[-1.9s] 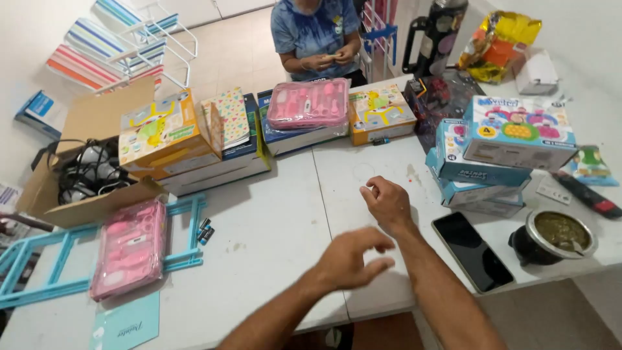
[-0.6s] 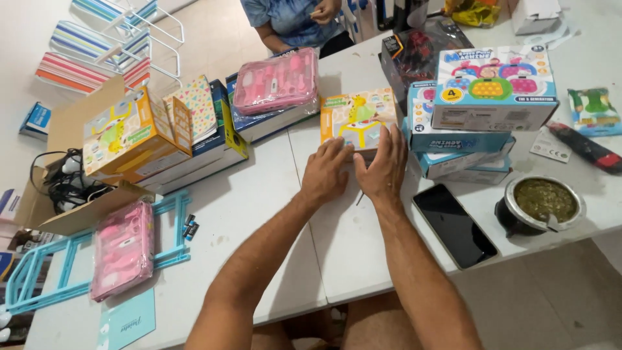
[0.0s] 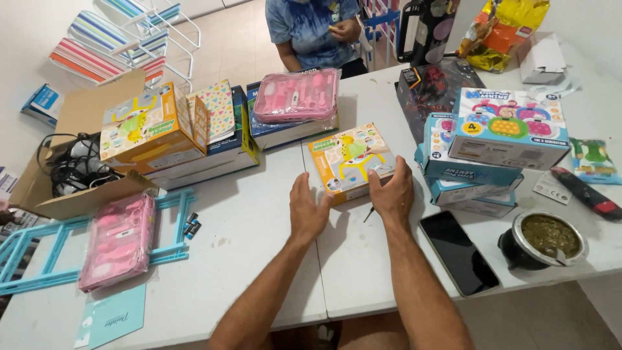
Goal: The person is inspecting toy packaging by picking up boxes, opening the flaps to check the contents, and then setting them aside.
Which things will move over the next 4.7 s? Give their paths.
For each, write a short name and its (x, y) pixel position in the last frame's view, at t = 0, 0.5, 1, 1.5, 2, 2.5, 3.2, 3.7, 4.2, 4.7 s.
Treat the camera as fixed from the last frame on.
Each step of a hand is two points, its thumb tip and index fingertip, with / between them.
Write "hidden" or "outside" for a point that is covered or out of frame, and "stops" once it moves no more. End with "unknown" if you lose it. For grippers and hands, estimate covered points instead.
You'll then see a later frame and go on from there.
orange giraffe toy box: (352, 162) (320, 173) (253, 191) (243, 181) (240, 176) (241, 177) (226, 237) (253, 191) (251, 184) (253, 181)
left hand: (332, 194)/(309, 175) (312, 216)/(296, 201) (251, 218)/(237, 200) (238, 202)/(225, 187) (240, 199)/(233, 185) (242, 198)/(233, 182) (225, 248)/(256, 212) (228, 206)/(233, 185) (227, 197)/(229, 190) (242, 203)/(244, 195)
right hand: (370, 174)/(397, 158) (344, 191)/(369, 162) (299, 212)/(313, 181) (280, 195)/(296, 176) (269, 194)/(288, 171) (367, 140)/(362, 138) (259, 168)/(264, 156) (316, 169)/(299, 169) (281, 195)/(298, 169) (279, 194)/(297, 163)

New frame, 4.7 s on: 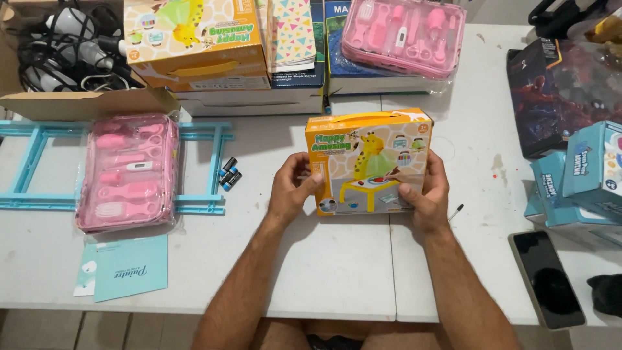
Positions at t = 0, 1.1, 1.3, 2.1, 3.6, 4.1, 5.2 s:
orange giraffe toy box: (368, 163) (361, 166) (356, 166) (345, 167) (344, 171) (347, 189) (359, 181)
left hand: (324, 177)/(317, 161) (337, 191)/(316, 162) (330, 181)/(319, 161) (321, 174)/(314, 157) (306, 167)/(315, 159) (302, 164)/(329, 179) (329, 173)/(325, 161)
right hand: (395, 187)/(416, 145) (389, 190)/(405, 148) (403, 190)/(408, 150) (402, 197)/(402, 163) (434, 173)/(432, 152) (403, 199)/(403, 189) (416, 178)/(413, 173)

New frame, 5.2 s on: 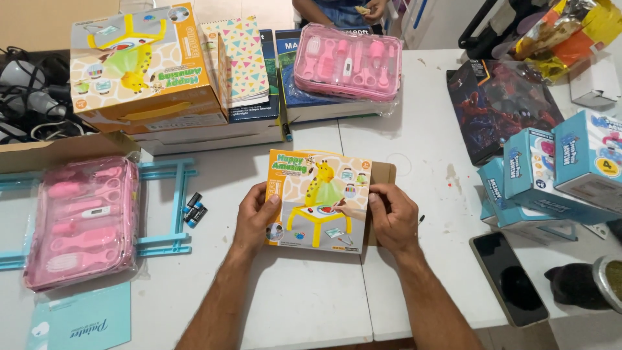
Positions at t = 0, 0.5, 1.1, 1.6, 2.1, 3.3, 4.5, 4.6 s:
right hand: (372, 193)/(369, 189) (373, 192)/(369, 188) (373, 192)/(371, 188) (377, 195)/(372, 184) (366, 210)/(375, 191) (370, 198)/(383, 180) (447, 179)/(398, 166) (448, 181)/(397, 167)

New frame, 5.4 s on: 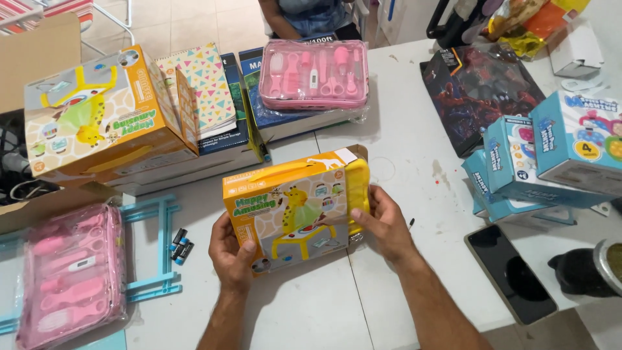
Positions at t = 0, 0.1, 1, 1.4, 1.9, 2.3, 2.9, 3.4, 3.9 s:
orange giraffe toy box: (289, 212) (287, 211) (283, 213) (284, 216) (293, 226) (290, 225) (284, 219) (264, 217) (255, 212)
yellow toy table in plastic bag: (358, 194) (355, 191) (351, 191) (353, 191) (362, 196) (357, 196) (358, 197) (358, 195) (389, 165)
left hand: (251, 243)/(237, 212) (249, 244)/(236, 213) (246, 238)/(237, 213) (259, 247)/(245, 206) (263, 254)/(258, 210) (260, 244)/(259, 210) (249, 233)/(252, 207) (228, 228)/(237, 212) (215, 225)/(228, 210)
right hand: (350, 212)/(351, 191) (346, 215)/(347, 191) (345, 214)/(342, 185) (348, 208)/(342, 196) (351, 203)/(344, 194) (353, 196)/(348, 187) (362, 189)/(360, 188) (385, 177)/(382, 177) (430, 168)/(416, 167)

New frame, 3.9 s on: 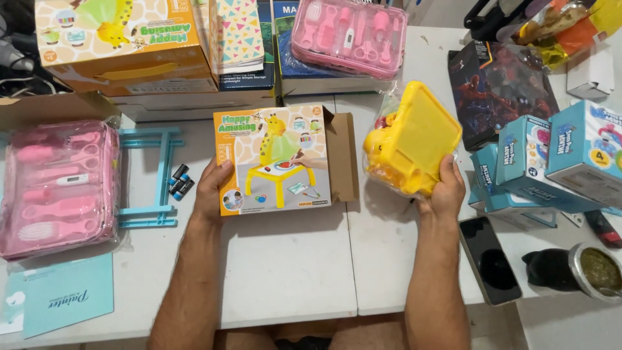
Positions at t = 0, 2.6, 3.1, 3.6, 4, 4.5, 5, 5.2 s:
orange giraffe toy box: (274, 159) (151, 276) outside outside stops
yellow toy table in plastic bag: (412, 141) hidden hidden (370, 162) (366, 164) (375, 159) (354, 175) (371, 176)
teal Painter card: (67, 295) (67, 295) (67, 295) (67, 295) (77, 282) (65, 301) outside (187, 343)
small pale blue picture card: (14, 300) (14, 300) (14, 300) (14, 300) (21, 306) (31, 314) outside (163, 349)
left hand: (232, 165)/(244, 153) (77, 327)/(100, 279) outside outside (67, 314)/(1, 313) (30, 342)/(6, 339) outside outside

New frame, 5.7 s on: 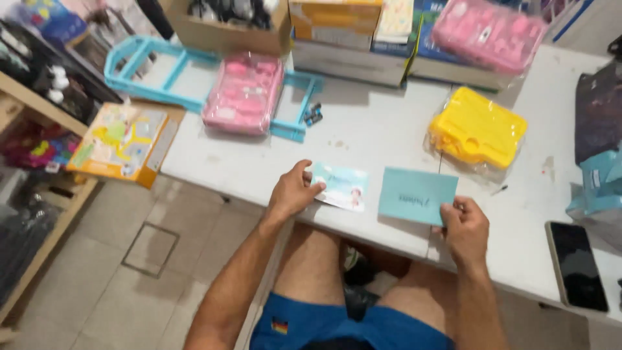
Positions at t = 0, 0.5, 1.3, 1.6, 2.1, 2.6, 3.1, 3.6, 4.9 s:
orange giraffe toy box: (335, 5) outside (382, 213) (381, 225) (391, 204) (384, 196) (380, 197) (389, 195) (396, 184)
teal Painter card: (418, 196) (447, 193) (463, 195) stops
small pale blue picture card: (339, 187) (338, 155) stops
left hand: (323, 182)/(309, 162) outside/(296, 9) (329, 226)/(330, 186) (335, 235)/(334, 199) (347, 214)/(350, 171) (344, 207)/(349, 168) (343, 209)/(350, 168) (347, 210)/(341, 174) (349, 201)/(347, 172)
right hand: (447, 205)/(446, 202) (468, 214)/(467, 214) (455, 249)/(475, 215) (421, 258)/(437, 220) (405, 216)/(400, 197) (401, 205)/(387, 182) (397, 210)/(381, 177) (399, 169)/(383, 144) (453, 210)/(463, 165)

